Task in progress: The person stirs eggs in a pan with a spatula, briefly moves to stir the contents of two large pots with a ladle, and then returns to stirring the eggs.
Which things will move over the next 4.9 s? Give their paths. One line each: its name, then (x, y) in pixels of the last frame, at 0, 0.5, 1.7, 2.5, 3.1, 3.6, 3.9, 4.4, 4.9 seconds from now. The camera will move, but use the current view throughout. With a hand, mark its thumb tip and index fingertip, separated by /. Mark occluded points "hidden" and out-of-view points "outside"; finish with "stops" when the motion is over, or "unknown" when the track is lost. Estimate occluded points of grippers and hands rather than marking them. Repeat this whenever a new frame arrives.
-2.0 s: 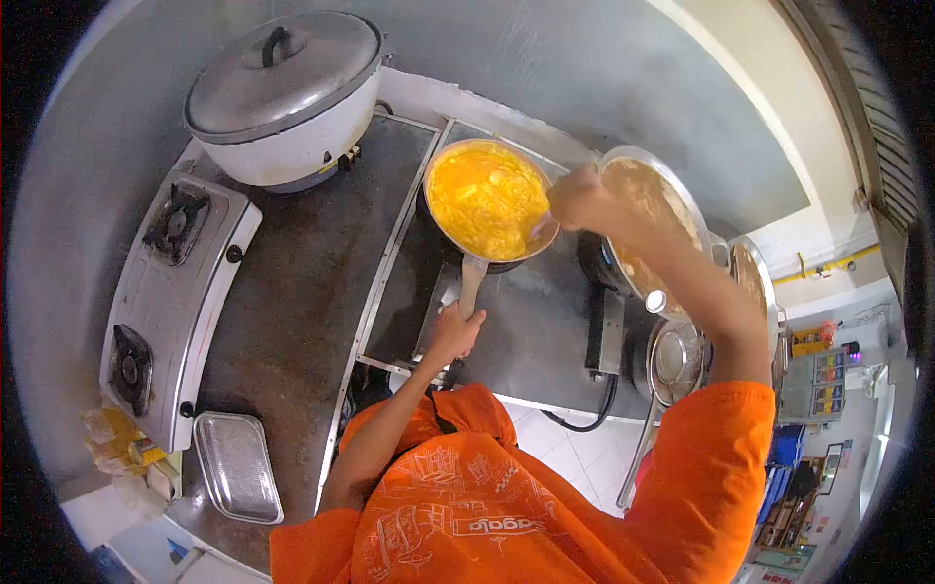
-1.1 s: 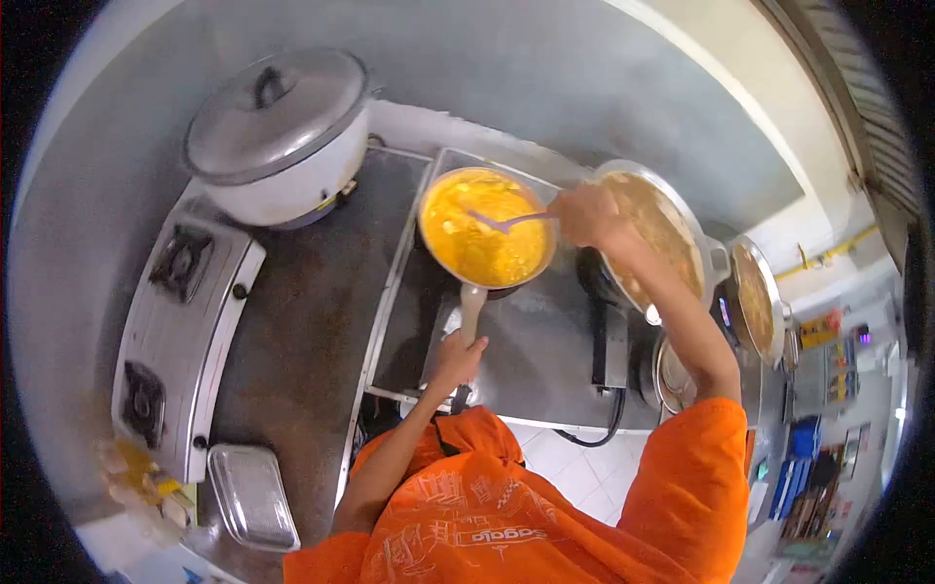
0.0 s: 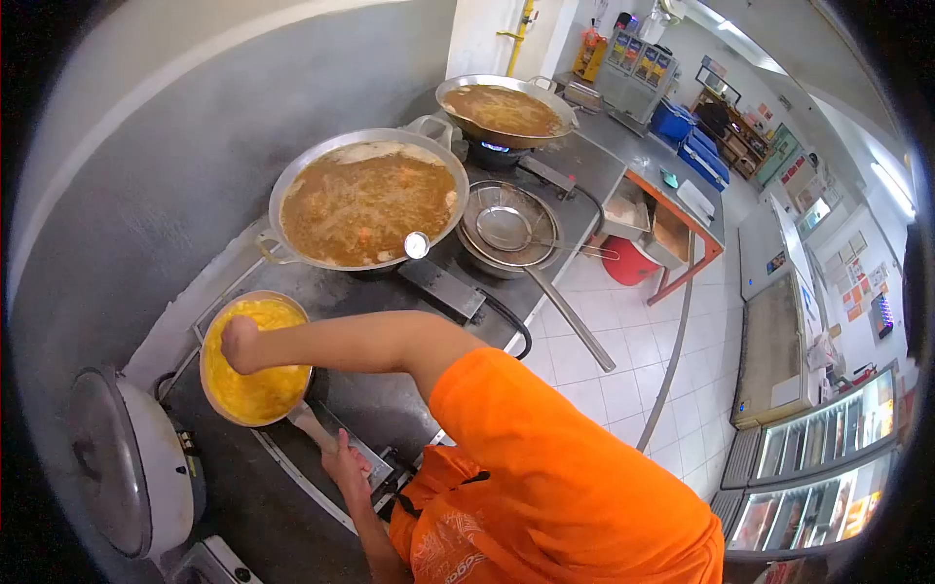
purple-grey spatula: (281, 384) (285, 401) (281, 399) (271, 410) (263, 419) (234, 372) (237, 353) (225, 403) (234, 351)
right hand: (244, 358)/(239, 351) (286, 386)/(281, 381) (268, 390)/(261, 391) (241, 357)/(244, 347) (270, 399)/(267, 395) (245, 368)/(226, 371) (250, 321)/(245, 327) (243, 396)/(242, 384) (255, 337)/(260, 329)

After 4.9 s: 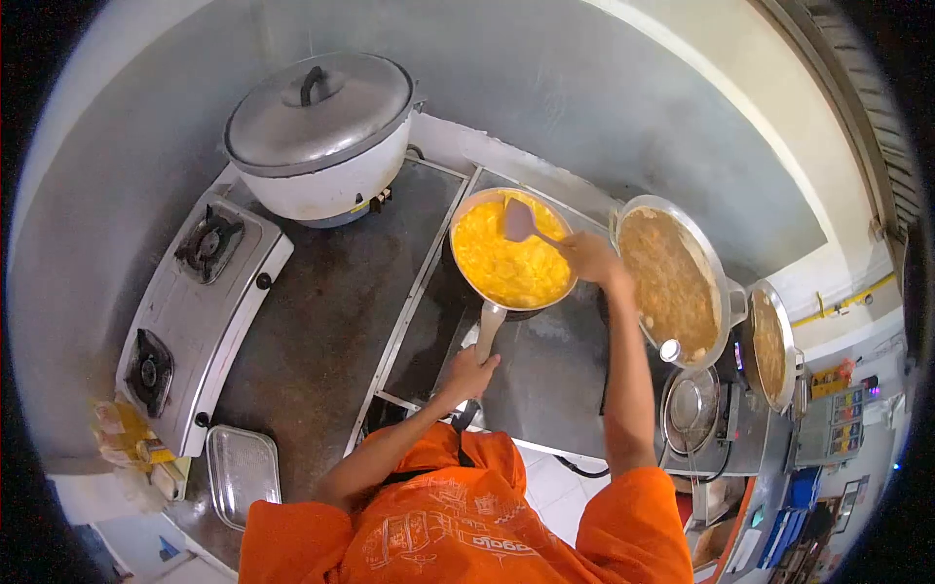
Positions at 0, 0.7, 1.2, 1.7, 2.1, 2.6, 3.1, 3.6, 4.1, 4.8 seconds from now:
purple-grey spatula: (535, 232) (495, 240) (582, 279) (522, 259) (518, 231) (534, 290) (493, 247) (527, 247) (526, 263) (553, 269)
right hand: (561, 250)/(564, 250) (514, 241)/(520, 243) (612, 265)/(611, 261) (537, 287)/(533, 280) (536, 248)/(538, 248) (577, 285)/(580, 285) (517, 264)/(501, 247) (577, 249)/(572, 243) (557, 278)/(560, 277) (606, 260)/(610, 260)

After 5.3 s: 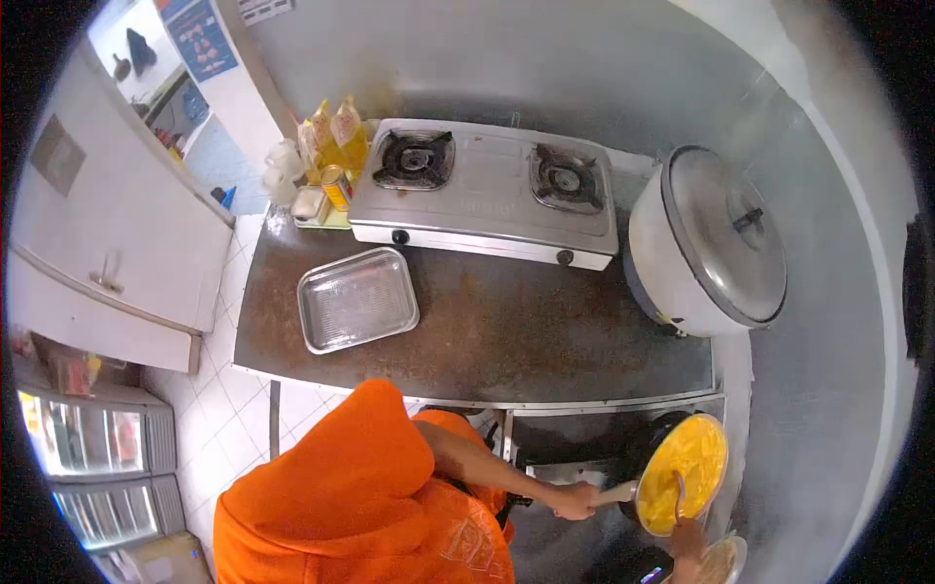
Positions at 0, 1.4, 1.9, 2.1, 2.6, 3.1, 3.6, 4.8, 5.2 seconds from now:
purple-grey spatula: (681, 492) (704, 474) (661, 496) (672, 480) (701, 494) (669, 476) (716, 491) (713, 521) (683, 496)
right hand: (668, 535)/(671, 532) (700, 503)/(703, 506) (669, 528)/(674, 526) (666, 513)/(670, 510) (705, 523)/(704, 525) (665, 508)/(671, 508) (722, 519)/(718, 518) (719, 548)/(717, 551) (673, 514)/(673, 514)

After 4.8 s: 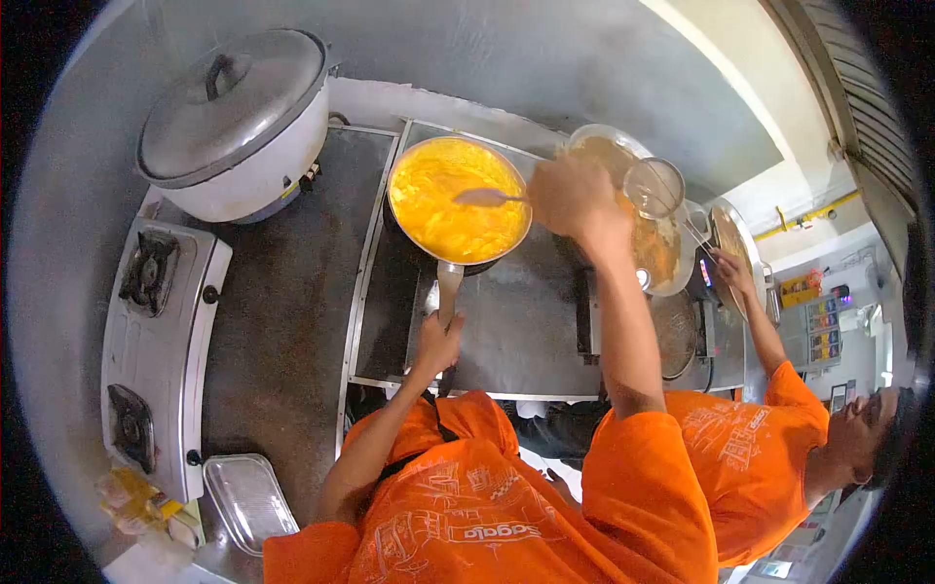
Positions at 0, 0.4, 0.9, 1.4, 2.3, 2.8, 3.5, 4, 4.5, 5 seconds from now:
purple-grey spatula: (501, 199) (462, 224) (475, 236) (489, 248) (480, 200) (456, 220) (489, 190) (425, 193) (486, 188) (482, 216)
right hand: (543, 195)/(550, 195) (480, 241)/(482, 238) (463, 193)/(465, 193) (528, 262)/(532, 264) (529, 210)/(532, 213) (489, 234)/(491, 233) (537, 198)/(527, 195) (443, 206)/(449, 207) (533, 199)/(544, 203) (530, 223)/(518, 218)

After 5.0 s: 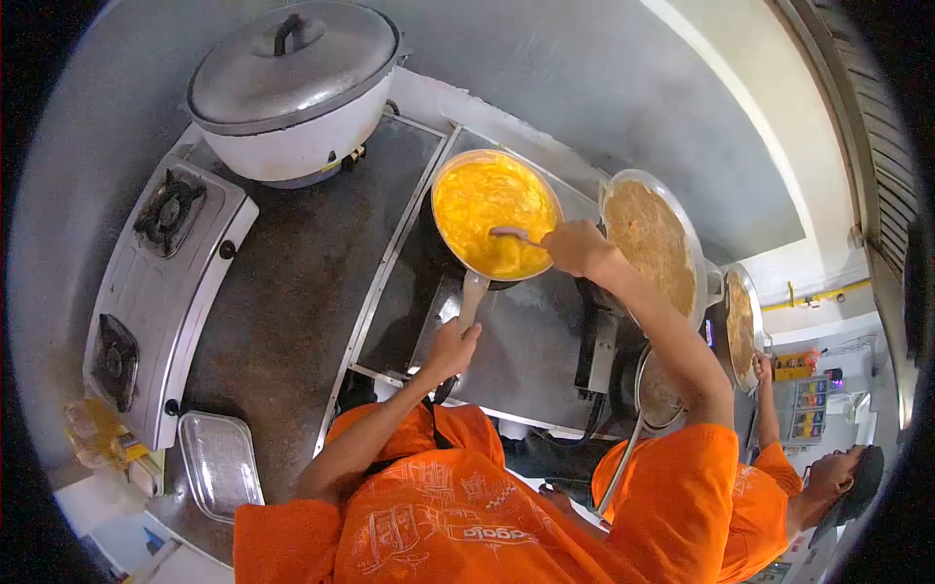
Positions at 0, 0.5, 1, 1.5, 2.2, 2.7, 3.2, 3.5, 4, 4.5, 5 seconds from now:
purple-grey spatula: (522, 237) (510, 186) (532, 262) (526, 218) (556, 262) (545, 209) (527, 222) (528, 254) (503, 206) (535, 248) (506, 219)
right hand: (565, 253)/(555, 246) (550, 190)/(554, 188) (539, 264)/(553, 247) (537, 222)/(539, 211) (606, 248)/(606, 249) (568, 226)/(566, 219) (598, 246)/(588, 238) (565, 272)/(569, 273) (528, 228)/(530, 227) (596, 246)/(599, 249) (534, 241)/(531, 237)

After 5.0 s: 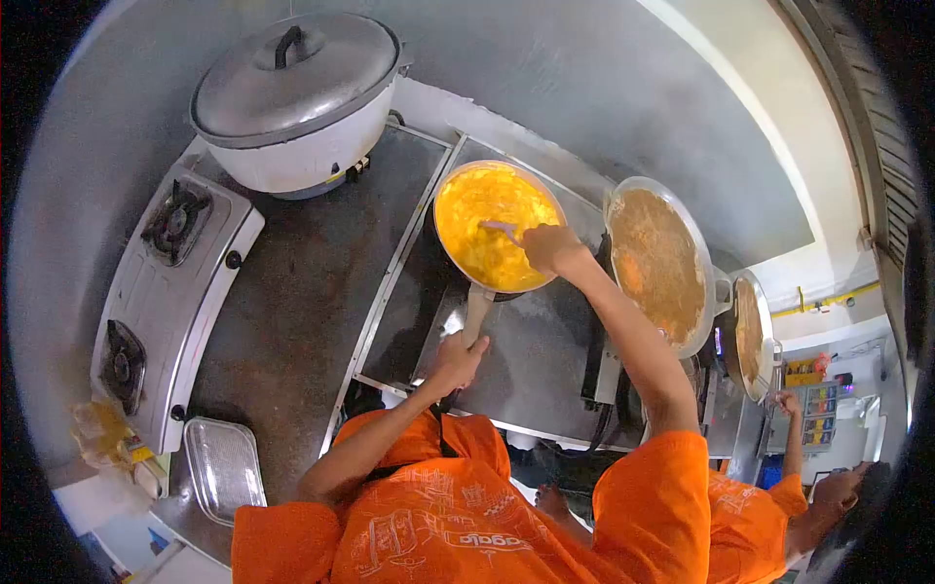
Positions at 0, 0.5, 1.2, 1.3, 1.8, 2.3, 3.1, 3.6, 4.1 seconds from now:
purple-grey spatula: (508, 231) (532, 209) (495, 242) (493, 233) (521, 199) (486, 257) (505, 202) (524, 275) (492, 225)
right hand: (536, 253)/(533, 248) (582, 214)/(578, 211) (527, 251)/(522, 245) (520, 242)/(491, 222) (567, 197)/(561, 195) (520, 263)/(526, 260) (534, 228)/(530, 220) (575, 281)/(563, 279) (530, 245)/(510, 235)

